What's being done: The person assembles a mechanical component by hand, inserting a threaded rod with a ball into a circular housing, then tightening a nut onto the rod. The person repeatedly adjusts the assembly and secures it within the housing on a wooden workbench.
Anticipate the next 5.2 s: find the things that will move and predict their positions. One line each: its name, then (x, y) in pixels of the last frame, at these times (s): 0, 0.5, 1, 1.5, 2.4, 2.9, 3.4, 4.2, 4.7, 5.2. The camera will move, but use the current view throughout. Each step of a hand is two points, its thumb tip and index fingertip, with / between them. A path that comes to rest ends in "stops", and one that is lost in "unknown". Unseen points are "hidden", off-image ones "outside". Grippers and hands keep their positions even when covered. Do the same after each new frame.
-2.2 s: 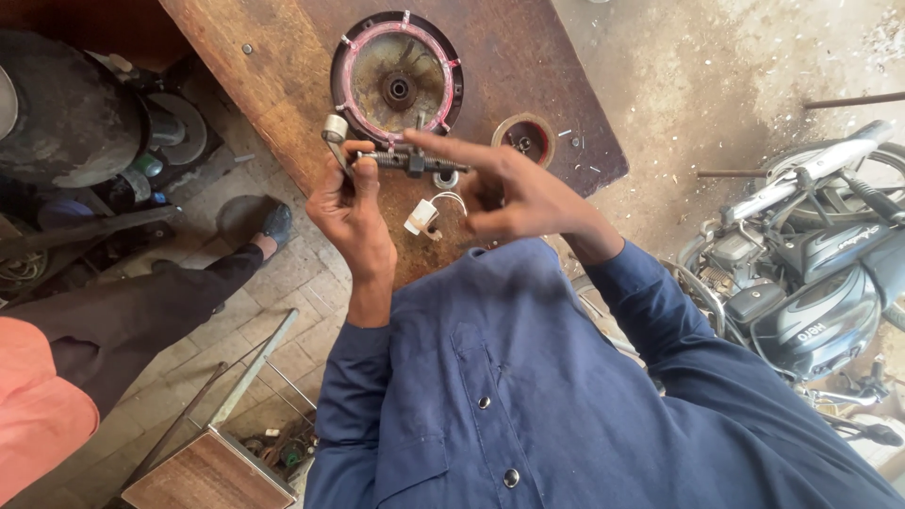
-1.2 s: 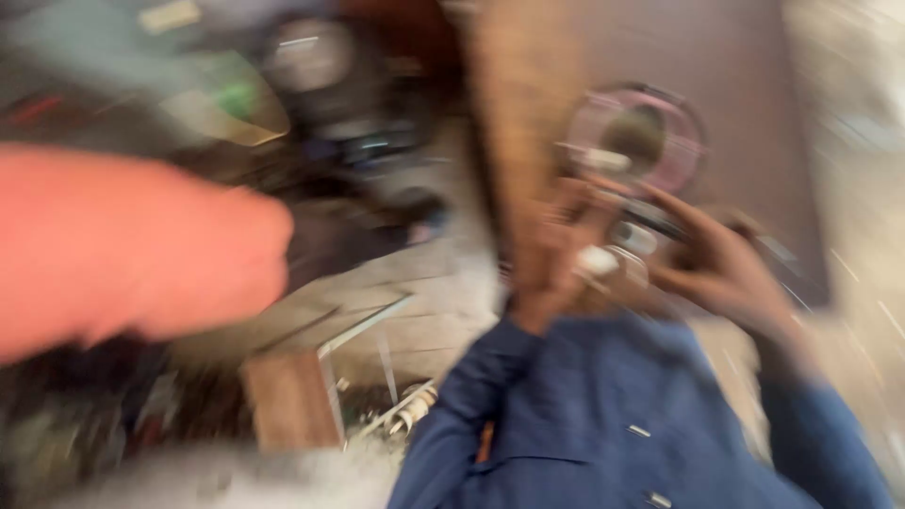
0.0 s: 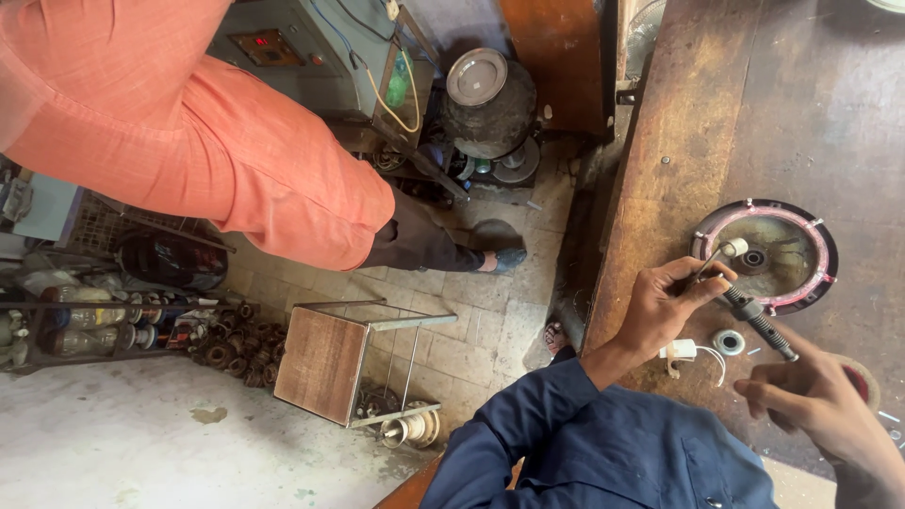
threaded rod with lever nut: (756, 320) (725, 321) (712, 315) (706, 309) (753, 329) (745, 327) (754, 337) (763, 331) (756, 324) (754, 309)
flat metal handle with curled end: (718, 257) (692, 273) (668, 262) (663, 258) (761, 299) (755, 243) (766, 290) (762, 302) (750, 290) (748, 267)
small steel ball bearing: (728, 342) (728, 342) (728, 342) (747, 354) (758, 341) (751, 338) (754, 345) hidden hidden hidden
left hand: (722, 284)/(730, 280) (702, 299)/(705, 295) (687, 291)/(689, 287) (684, 286)/(683, 282) (757, 318)/(749, 302) (741, 273)/(752, 273) (765, 318)/(755, 302) (762, 326)/(753, 307) (753, 325)/(749, 308) (742, 293)/(743, 278)
right hand: (746, 388)/(746, 320) (733, 397)/(734, 312) (750, 388)/(764, 352) (737, 370)/(757, 340) (742, 351)/(757, 312) (750, 344)/(743, 314) (752, 352)/(743, 320) (768, 338)/(762, 323) (766, 338)/(761, 322) (750, 332)/(760, 294)

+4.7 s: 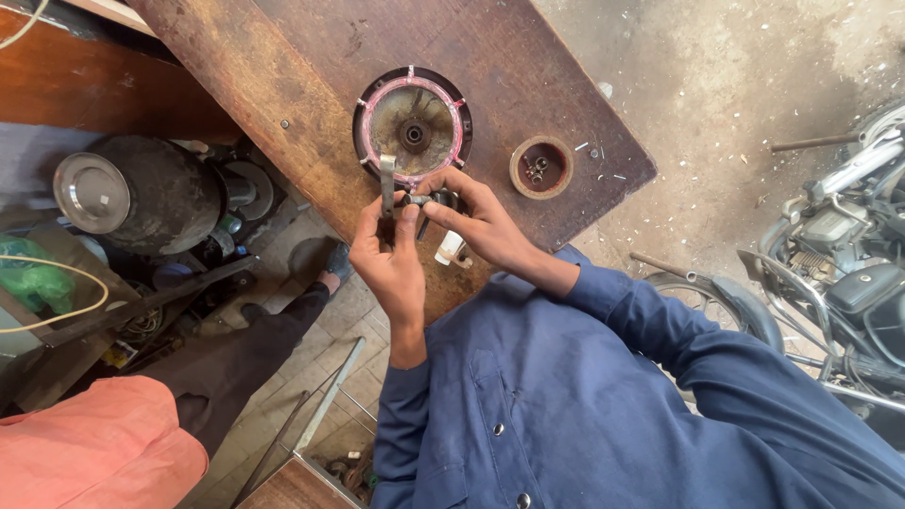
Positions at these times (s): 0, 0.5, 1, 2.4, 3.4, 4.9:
threaded rod with lever nut: (417, 202) (406, 192) (379, 123) (386, 126) (376, 131) (383, 138)
flat metal handle with curled end: (387, 184) (368, 170) (355, 89) (381, 93) (378, 97) (304, 179)
left hand: (416, 206)/(404, 194) (385, 192)/(377, 178) (367, 117)/(358, 102) (382, 118)/(368, 101) (382, 120)/(370, 103) (313, 187)/(320, 175)
right hand: (428, 208)/(419, 196) (420, 212)/(396, 178) (394, 140)/(371, 108) (412, 146)/(394, 117) (400, 141)/(384, 97) (419, 119)/(387, 79)

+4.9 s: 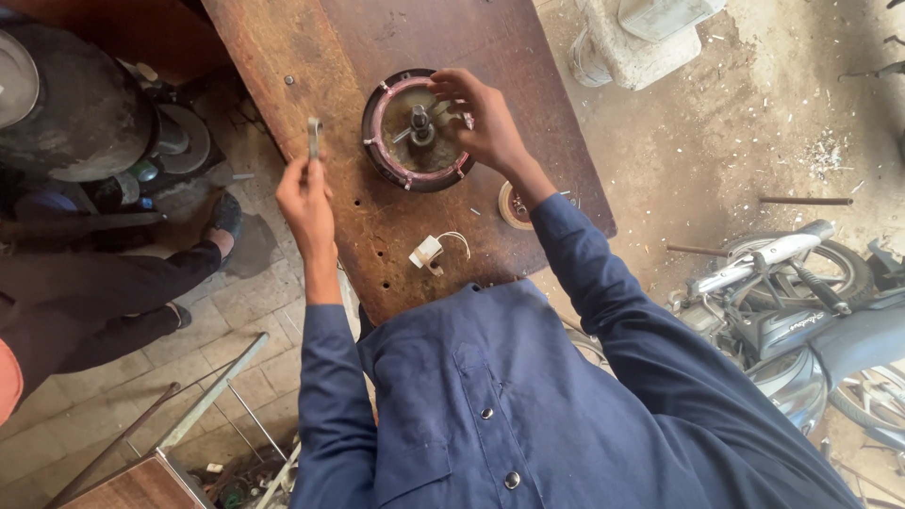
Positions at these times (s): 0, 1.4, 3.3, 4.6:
flat metal handle with curled end: (312, 143) hidden (340, 166) (430, 174)
pink ring with pegs: (420, 129) (424, 124) outside outside
left hand: (321, 153)/(330, 145) (381, 173)/(366, 164) (352, 27)/(346, 31) (417, 195)/(425, 210)
right hand: (446, 124)/(433, 78) (410, 197)/(420, 177) (404, 82)/outside (439, 178)/(441, 163)

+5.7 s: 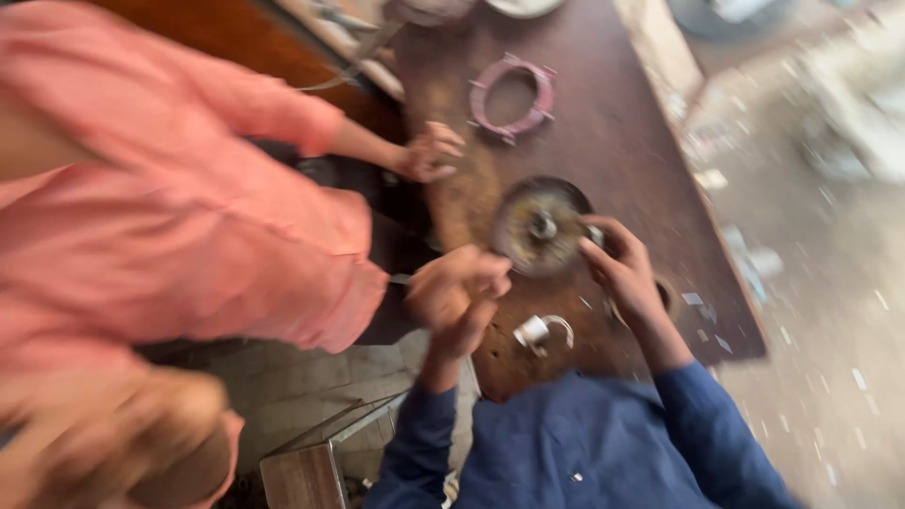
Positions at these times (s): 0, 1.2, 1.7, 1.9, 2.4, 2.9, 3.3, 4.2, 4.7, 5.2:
flat metal handle with curled end: (595, 235) (606, 125) (564, 105) (570, 157) (550, 212) (554, 210) (557, 209) (575, 238) (572, 226) (567, 236)
left hand: (493, 279)/(497, 254) (553, 225)/(546, 211) (547, 223)/(538, 210) (547, 223)/(536, 209) (533, 223)/(532, 208) (521, 199)/(538, 196) (534, 215)/(535, 202) (539, 224)/(533, 216) (533, 224)/(528, 214) (530, 224)/(526, 214)
right hand: (584, 245)/(581, 224) (574, 133)/(575, 127) (549, 114)/(551, 97) (555, 173)/(550, 157) (535, 224)/(530, 210) (534, 223)/(528, 211) (536, 220)/(530, 192) (553, 253)/(548, 206) (569, 238)/(553, 203) (570, 253)/(555, 226)

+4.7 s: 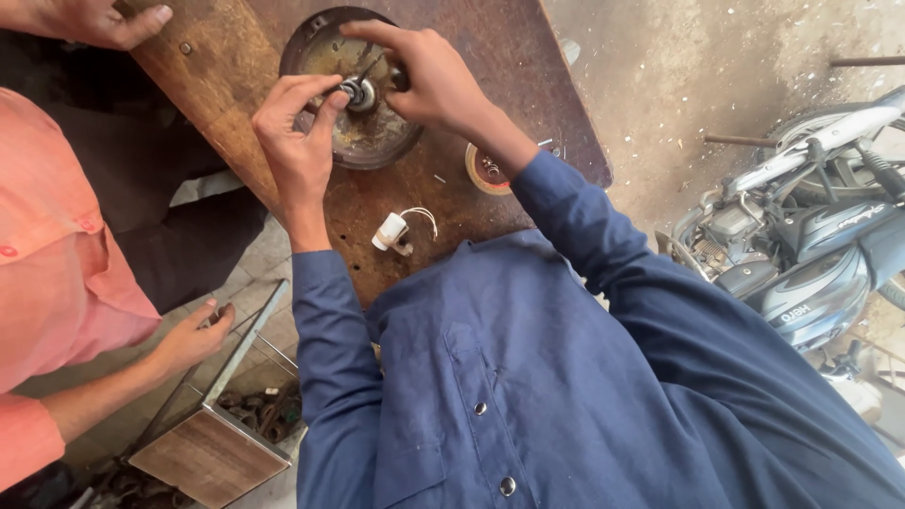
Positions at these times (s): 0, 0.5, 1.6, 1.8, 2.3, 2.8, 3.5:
flat metal handle with curled end: (397, 76) (396, 95) (398, 93) (405, 93) hidden hidden (376, 96)
right hand: (399, 94)/(362, 44) (408, 119)/(376, 83) (406, 100)/(380, 80) (405, 108)/(378, 93) (407, 94)/(373, 75) (398, 105)/(358, 67) (360, 115)/(340, 83)

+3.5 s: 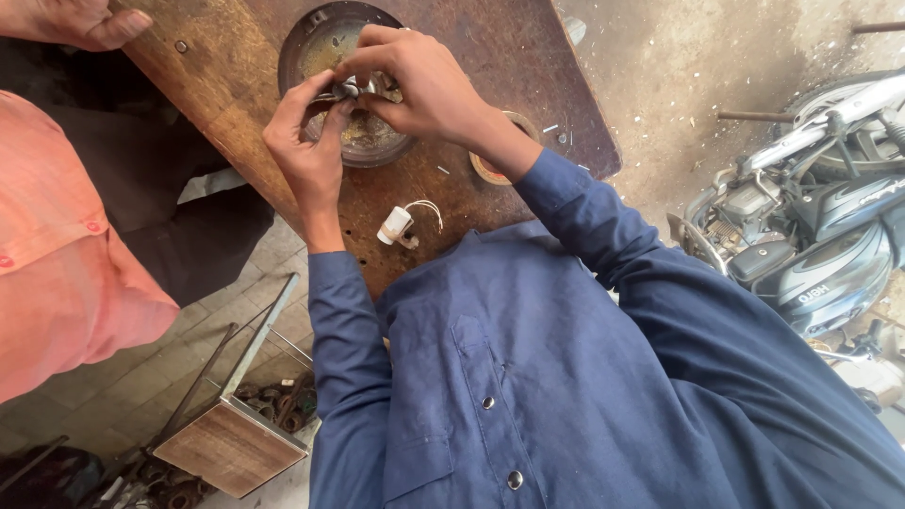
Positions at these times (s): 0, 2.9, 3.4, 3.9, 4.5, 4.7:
flat metal handle with curled end: (378, 85) hidden hidden (356, 67) hidden hidden

